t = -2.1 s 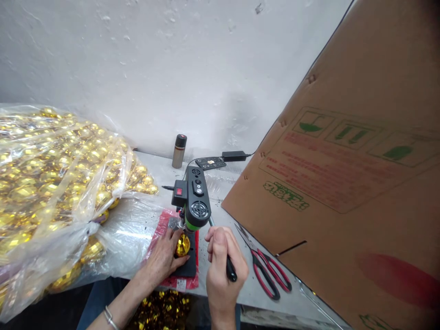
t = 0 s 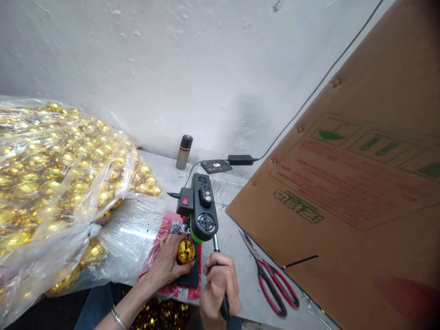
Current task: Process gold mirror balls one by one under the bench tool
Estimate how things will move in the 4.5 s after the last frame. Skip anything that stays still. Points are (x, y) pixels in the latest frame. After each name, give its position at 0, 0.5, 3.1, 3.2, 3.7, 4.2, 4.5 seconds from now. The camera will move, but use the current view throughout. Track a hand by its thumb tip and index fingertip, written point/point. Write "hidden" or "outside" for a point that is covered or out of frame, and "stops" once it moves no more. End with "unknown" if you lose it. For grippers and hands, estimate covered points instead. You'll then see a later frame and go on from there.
gold mirror ball: hidden hidden (165, 205) (162, 206) (172, 238) (181, 247) (184, 250)
left hand: (187, 261)/(188, 245) (188, 262)/(188, 243) (167, 210)/(166, 199) (166, 207)/(164, 198) (176, 238)/(171, 227) (183, 254)/(181, 236) (186, 258)/(188, 239)
right hand: (217, 270)/(201, 277) (217, 269)/(203, 282) (224, 255)/(207, 271) (224, 254)/(208, 273) (226, 255)/(209, 274) (225, 258)/(209, 277) (230, 251)/(214, 272)

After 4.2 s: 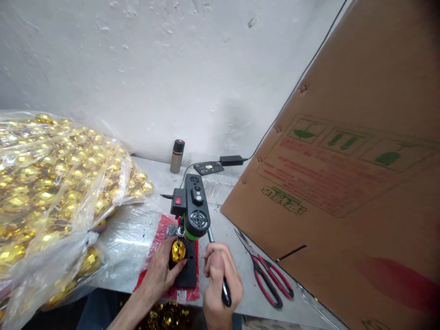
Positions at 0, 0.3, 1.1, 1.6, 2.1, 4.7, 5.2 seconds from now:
clear plastic bag of gold balls: (63, 204) (63, 204) (63, 204) (63, 204) (63, 204) outside outside
left hand: (180, 257)/(178, 239) (183, 261)/(184, 242) stops
right hand: (217, 253)/(203, 272) (220, 245)/(207, 267) (213, 263)/(198, 277) (211, 265)/(197, 276) (211, 266)/(198, 277) (99, 184)/(101, 192) unknown

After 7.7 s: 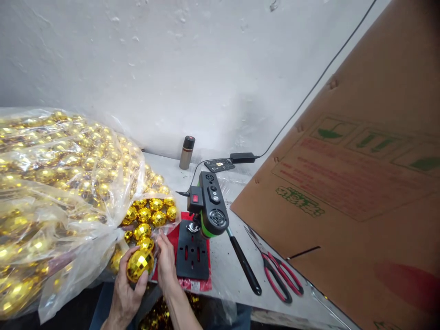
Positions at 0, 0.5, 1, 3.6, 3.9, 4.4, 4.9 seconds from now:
gold mirror ball: (140, 266) (156, 267) (155, 273) (202, 251) (202, 251) (200, 246) (199, 245)
left hand: (141, 265)/(137, 250) (162, 267)/(160, 250) (163, 274)/(161, 257) (195, 254)/(194, 240) (198, 254)/(195, 243) stops
right hand: (156, 236)/(155, 230) (165, 229)/(162, 227) unknown

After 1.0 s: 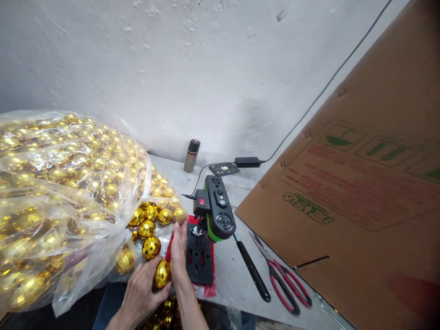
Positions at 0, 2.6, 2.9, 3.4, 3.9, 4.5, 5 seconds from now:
gold mirror ball: (162, 274) (207, 254) (206, 254) (204, 249) stops
left hand: (166, 277)/(164, 259) (198, 257)/(197, 243) (200, 258)/(198, 246) (202, 259)/(199, 248) (201, 261)/(199, 248) stops

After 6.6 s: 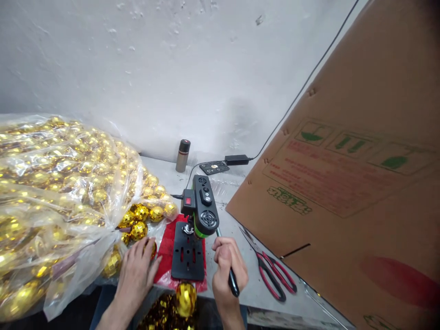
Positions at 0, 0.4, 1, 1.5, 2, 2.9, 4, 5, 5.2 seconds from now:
gold mirror ball: (148, 249) (172, 243) (191, 249) (193, 249) (193, 248) (192, 248) (190, 250) (190, 274) (190, 274)
gold mirror ball: (139, 231) (139, 231) (139, 231) (139, 231) (139, 231) (139, 231) (139, 231) (145, 227) (163, 232)
left hand: (157, 258)/(158, 242) (172, 242)/(167, 233) (191, 255)/(187, 239) (194, 258)/(191, 245) (194, 260)/(191, 245) (193, 258)/(191, 244) (194, 255)/(192, 239) (149, 233)/(155, 218) (170, 231)/(165, 221)
right hand: (224, 246)/(213, 263) (229, 238)/(217, 257) (230, 239)/(218, 257) (226, 252)/(214, 269) (220, 258)/(209, 268) (220, 258)/(207, 267) (213, 264)/(202, 267) (224, 247)/(211, 258) (225, 247)/(211, 260)

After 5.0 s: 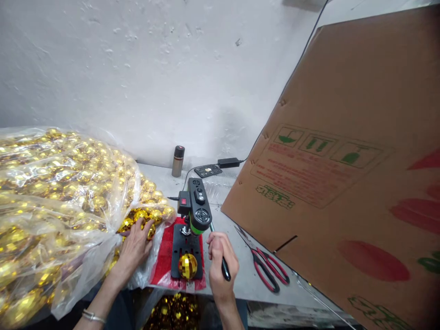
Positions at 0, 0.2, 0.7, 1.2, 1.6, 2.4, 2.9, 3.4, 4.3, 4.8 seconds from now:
gold mirror ball: (145, 230) (163, 233) (177, 245) (186, 245) (189, 248) (189, 247) (189, 247) (188, 247) (189, 247) (176, 289)
left hand: (148, 237)/(154, 222) (168, 233)/(164, 224) (181, 240)/(175, 239) (189, 250)/(182, 237) (189, 257)/(188, 239) (189, 259)/(188, 241) (188, 259)/(188, 241) (189, 259)/(189, 240) (189, 258)/(189, 240) (157, 225)/(156, 217)
right hand: (218, 239)/(207, 251) (219, 239)/(207, 253) (218, 241)/(207, 252) (218, 239)/(207, 250) (220, 234)/(211, 249) (215, 252)/(204, 262) (215, 251)/(204, 261) (216, 250)/(204, 260) (215, 248)/(204, 256) (219, 238)/(208, 252)

